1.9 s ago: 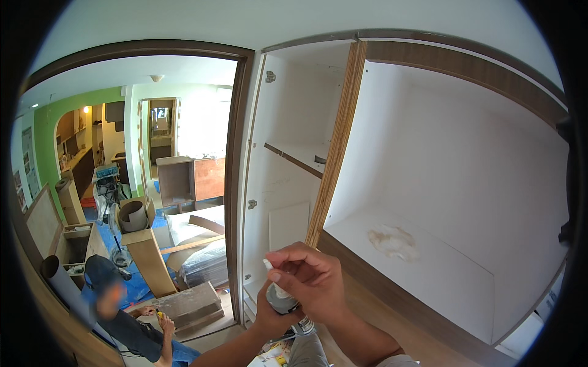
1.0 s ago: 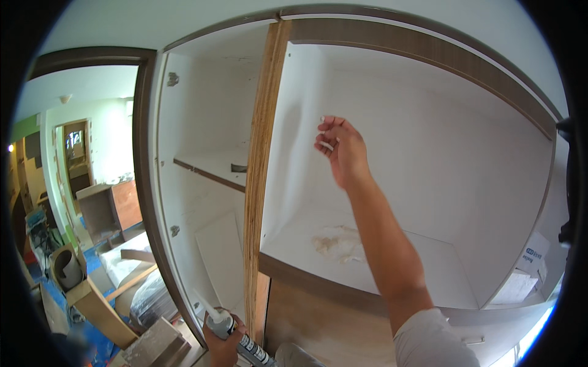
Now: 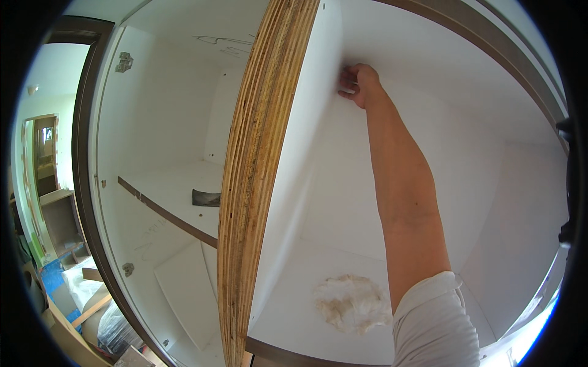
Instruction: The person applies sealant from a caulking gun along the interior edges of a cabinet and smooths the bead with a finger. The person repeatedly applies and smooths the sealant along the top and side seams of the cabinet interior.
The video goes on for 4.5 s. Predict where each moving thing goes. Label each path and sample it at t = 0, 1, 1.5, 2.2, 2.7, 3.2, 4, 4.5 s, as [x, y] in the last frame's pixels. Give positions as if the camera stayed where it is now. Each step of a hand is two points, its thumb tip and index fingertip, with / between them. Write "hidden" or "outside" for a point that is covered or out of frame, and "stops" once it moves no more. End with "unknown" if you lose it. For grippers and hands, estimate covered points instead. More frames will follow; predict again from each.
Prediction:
right hand: [352, 68]/[345, 68] [363, 76]/[352, 72] [355, 77]/[349, 73] [352, 76]/[345, 72] [354, 77]/[349, 76] [349, 94]/[341, 85] [350, 78]/[348, 77] [346, 102]/[340, 98]

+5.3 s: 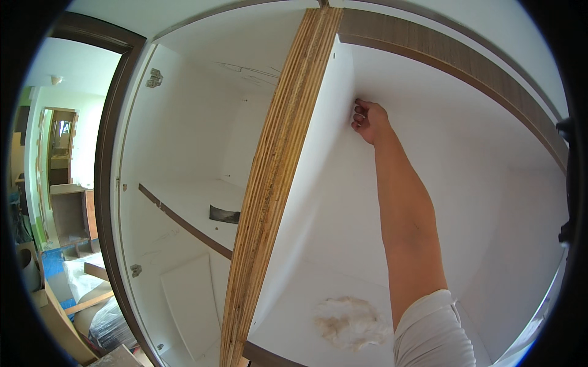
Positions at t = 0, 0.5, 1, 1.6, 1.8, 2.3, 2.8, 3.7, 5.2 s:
right hand: [360, 103]/[357, 102] [385, 139]/[371, 133] [338, 316]/[347, 310] [329, 306]/[328, 299] [335, 307]/[339, 300] unknown

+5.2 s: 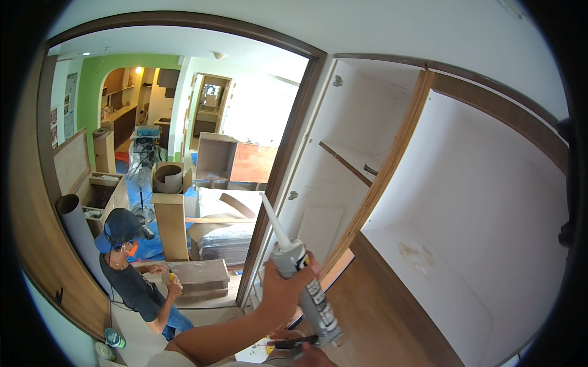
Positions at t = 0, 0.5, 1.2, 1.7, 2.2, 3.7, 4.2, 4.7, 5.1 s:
caulking gun with sealant cartridge: [307, 292] [303, 323] [296, 320] [272, 311] hidden hidden hidden hidden hidden
left hand: [317, 272]/[304, 253] [319, 328]/[323, 299] [313, 325]/[313, 306] [289, 310]/[286, 293] [271, 310]/[268, 299] [276, 315]/[271, 305] unknown
right hand: [300, 349]/[301, 362] [329, 287]/[339, 266] [319, 277]/[321, 265] [440, 178]/[435, 174] [473, 145]/[471, 136] [472, 135]/[469, 122] [470, 142]/[466, 128] [467, 152]/[463, 136] [464, 162]/[459, 145]

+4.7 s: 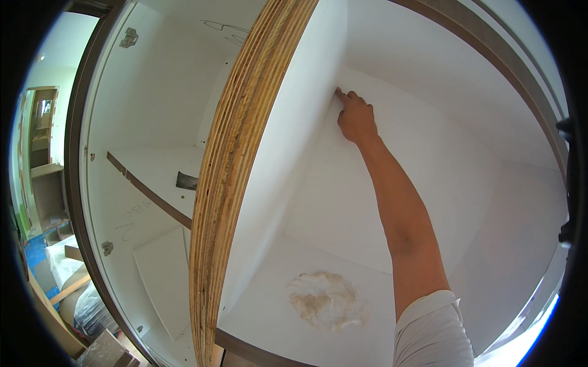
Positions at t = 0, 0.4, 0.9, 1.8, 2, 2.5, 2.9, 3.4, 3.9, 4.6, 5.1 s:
right hand: [350, 112]/[340, 91] [347, 127]/[335, 104] [355, 94]/[351, 71] [340, 134]/[334, 106] [339, 155]/[327, 134] [338, 292]/[329, 283] [322, 302]/[320, 292] [329, 285]/[327, 279] [330, 277]/[336, 275] [331, 275]/[334, 273] [331, 276]/[330, 273]

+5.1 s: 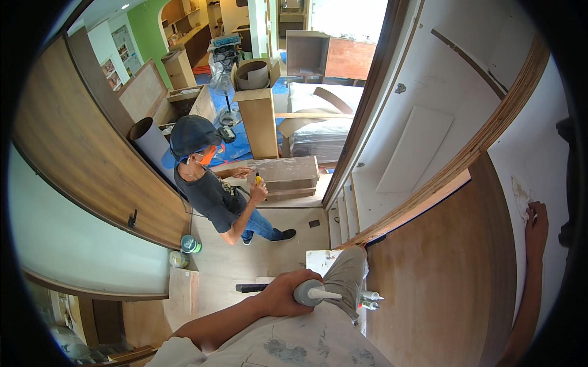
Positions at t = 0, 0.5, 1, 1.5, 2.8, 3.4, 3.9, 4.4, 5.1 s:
caulking gun with sealant cartridge: [305, 294] [306, 294] [308, 294] [305, 295] [298, 285] [297, 280] hidden hidden hidden
left hand: [313, 307]/[320, 284] [314, 308]/[323, 284] [315, 310]/[323, 284] [314, 310]/[322, 285] [309, 296]/[310, 278] [305, 297]/[306, 275] [304, 296]/[306, 276] stops
right hand: [534, 211]/[534, 208] [533, 212]/[537, 213] [532, 209]/[534, 209] [532, 208]/[532, 210] [540, 217]/[536, 216] [528, 229]/[529, 228] [524, 238]/[526, 236] [527, 216]/[516, 213] [527, 220]/[514, 203]

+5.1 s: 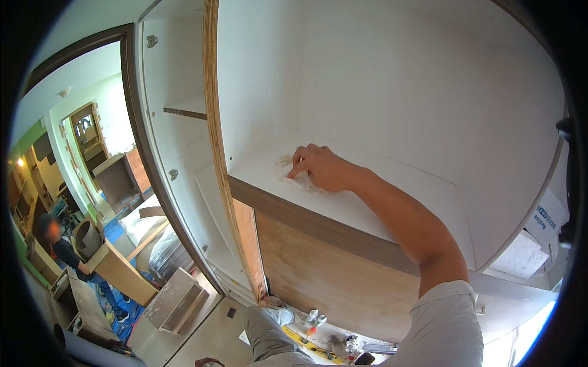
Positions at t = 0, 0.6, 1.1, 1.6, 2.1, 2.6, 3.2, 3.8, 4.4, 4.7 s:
caulking gun with sealant cartridge: hidden outside outside [187, 343] [187, 337] [157, 294] [194, 284] [206, 272] [215, 275] [221, 276]
left hand: outside/[215, 362] outside/[217, 363] outside/[210, 360] [203, 340]/[185, 328] [191, 326]/[173, 310] [113, 287]/[112, 271] [158, 273]/[148, 257] [185, 265]/[164, 242] [192, 266]/[173, 250] [201, 269]/[178, 251]
right hand: [317, 170]/[292, 175] [344, 169]/[335, 163] [345, 165]/[340, 161] [355, 163]/[352, 164] [365, 163]/[370, 165] [257, 341]/[245, 321] [253, 319]/[262, 330] [256, 304]/[265, 324] [262, 306]/[272, 324] [264, 305]/[274, 323]

